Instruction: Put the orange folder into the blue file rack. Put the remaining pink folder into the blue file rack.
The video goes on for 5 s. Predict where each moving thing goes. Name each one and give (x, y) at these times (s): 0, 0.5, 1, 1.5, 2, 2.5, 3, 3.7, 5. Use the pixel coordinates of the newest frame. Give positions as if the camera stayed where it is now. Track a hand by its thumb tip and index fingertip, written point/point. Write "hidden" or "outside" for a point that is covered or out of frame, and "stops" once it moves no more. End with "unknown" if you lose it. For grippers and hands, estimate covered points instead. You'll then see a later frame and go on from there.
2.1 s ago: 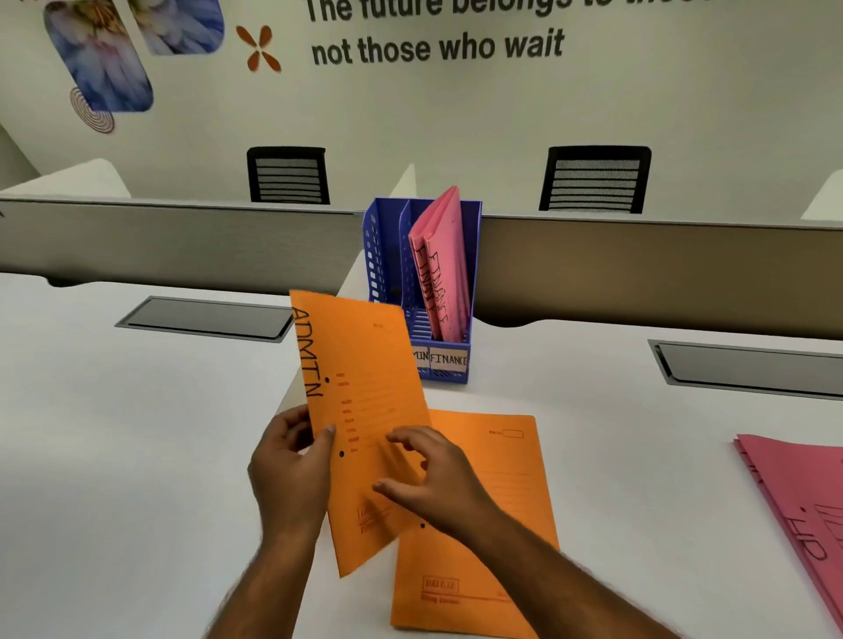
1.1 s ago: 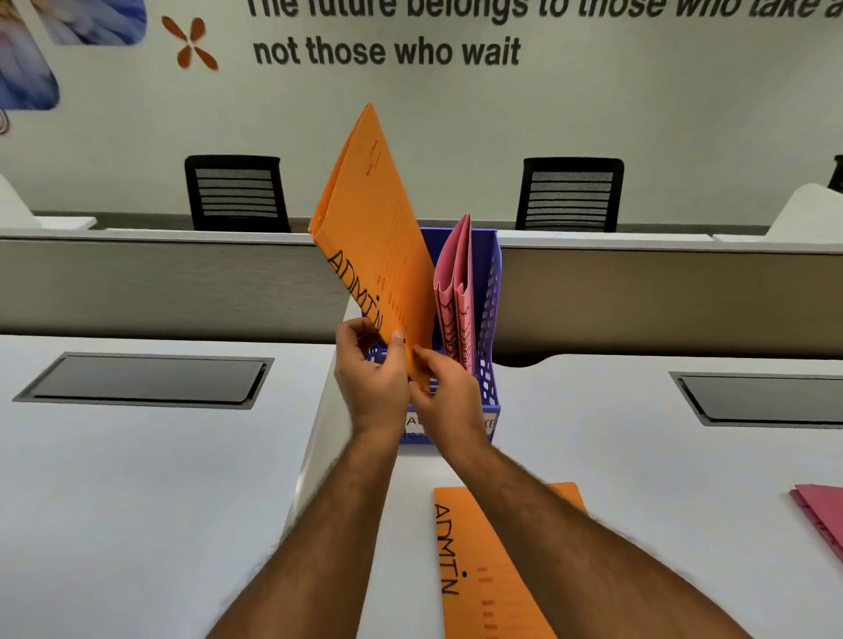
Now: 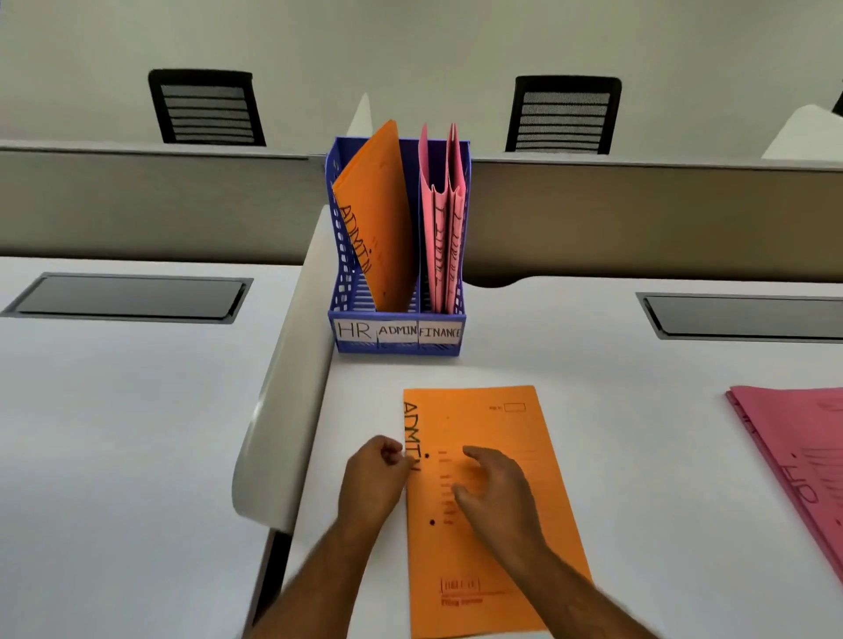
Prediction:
orange ADMIN folder: (487, 501) (497, 496) (466, 445) (371, 298) (347, 149) (369, 157) (380, 221) stops
darker pink HR folder: (803, 461) (803, 461) (803, 461) (803, 461) (803, 461) (803, 461) (803, 461) (803, 461) outside
left hand: (409, 454)/(400, 446) (432, 499)/(438, 496) (446, 487)/(446, 477) (393, 390)/(377, 370) (360, 244)/(348, 232) (373, 229)/(367, 226) (380, 292)/(377, 296) (674, 478)/(665, 464) outside
right hand: (453, 484)/(465, 445) (470, 540)/(492, 494) (448, 562)/(466, 468) (389, 447)/(405, 369) (367, 288)/(383, 259) (376, 261)/(385, 245) (413, 319)/(426, 298) (713, 500)/(718, 466) outside

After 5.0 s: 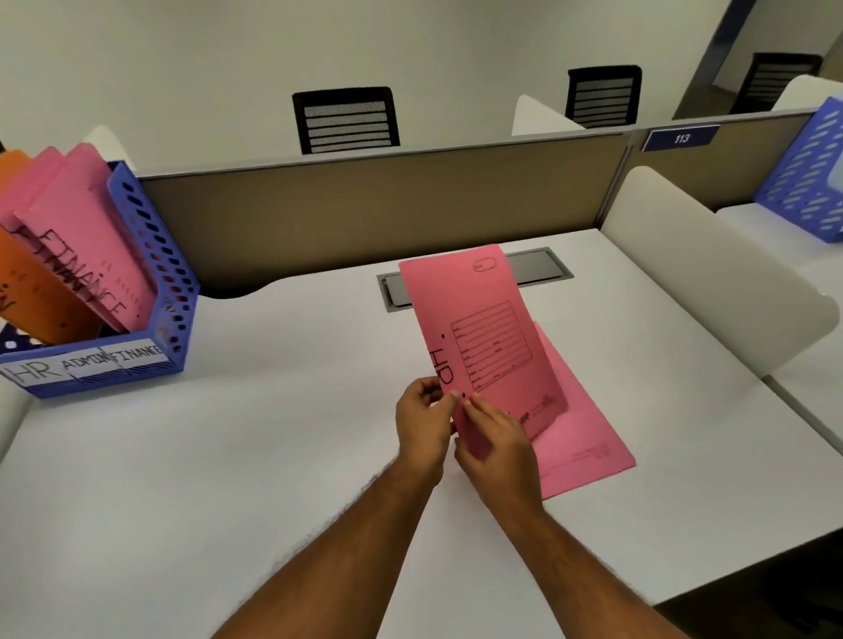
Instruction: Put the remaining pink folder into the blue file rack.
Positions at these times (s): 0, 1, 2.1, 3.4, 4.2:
darker pink HR folder: (481, 345) outside outside outside outside
left hand: (451, 392)/(451, 383) outside outside outside (381, 439)/(373, 418)
right hand: (455, 440)/(467, 398) outside outside (10, 362)/(48, 340) (392, 440)/(412, 408)

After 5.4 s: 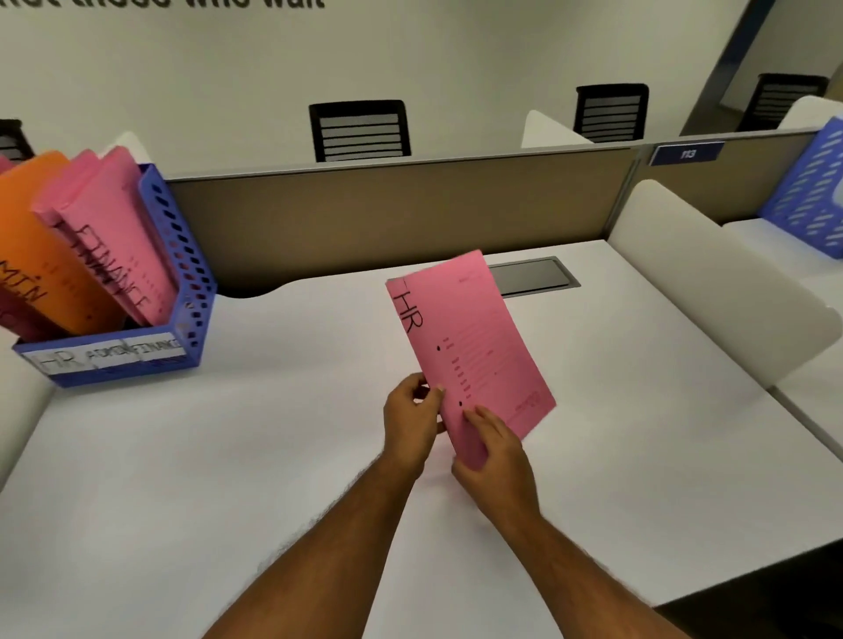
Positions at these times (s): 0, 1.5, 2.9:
lighter pink HR folder: (470, 353) outside (99, 258)
left hand: (439, 384)/(442, 379) outside outside
right hand: (447, 459)/(469, 409) outside (41, 335)/(65, 328)

